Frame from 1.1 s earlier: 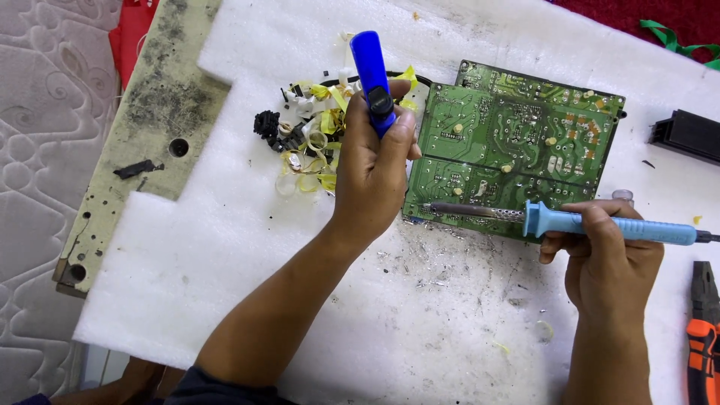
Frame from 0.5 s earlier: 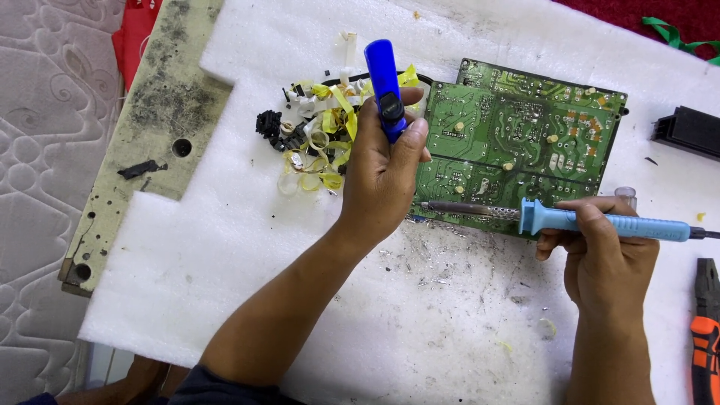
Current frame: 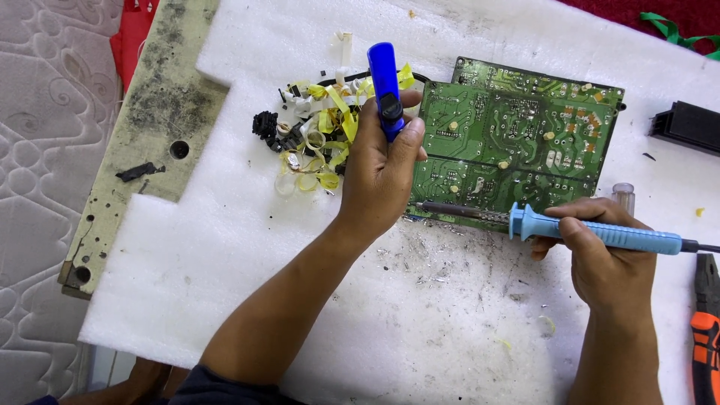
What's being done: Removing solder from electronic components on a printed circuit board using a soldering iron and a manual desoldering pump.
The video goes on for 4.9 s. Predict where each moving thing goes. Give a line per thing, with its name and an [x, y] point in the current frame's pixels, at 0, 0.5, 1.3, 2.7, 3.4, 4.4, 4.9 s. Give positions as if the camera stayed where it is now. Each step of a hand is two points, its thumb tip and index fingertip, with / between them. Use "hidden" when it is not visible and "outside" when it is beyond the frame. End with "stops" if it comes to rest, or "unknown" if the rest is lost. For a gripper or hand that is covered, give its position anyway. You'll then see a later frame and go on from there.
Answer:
blue desoldering pump: [389, 107] [394, 108] [397, 110] [341, 136] [348, 146] stops
light blue soldering iron: [555, 227] [553, 234] [552, 243] [554, 232] [558, 228] [549, 252] [545, 256]
left hand: [415, 125]/[418, 100] [419, 126]/[422, 102] [422, 128]/[426, 105] [366, 140]/[367, 114] [373, 151]/[376, 126] [369, 147]/[373, 131] [372, 149]/[375, 132]
right hand: [562, 222]/[554, 215] [556, 231]/[549, 219] [548, 244]/[542, 230] [557, 226]/[553, 215] [567, 222]/[558, 214] [543, 252]/[545, 233] [539, 262]/[542, 242]

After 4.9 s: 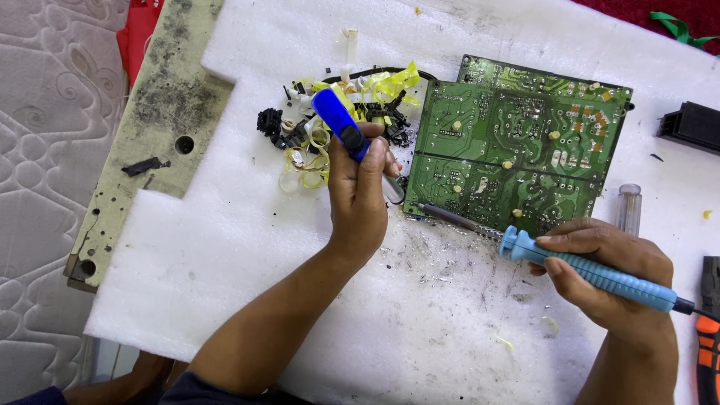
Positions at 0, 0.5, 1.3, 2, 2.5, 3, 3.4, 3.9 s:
light blue soldering iron: [550, 258] [549, 260] [545, 263] [552, 257] [554, 256] [571, 227] stops
right hand: [543, 263]/[547, 244] [541, 266]/[545, 247] [537, 274]/[536, 254] [546, 259]/[546, 246] [548, 260]/[547, 244] [583, 210]/[572, 221] [581, 205]/[571, 216] [582, 198]/[557, 210]

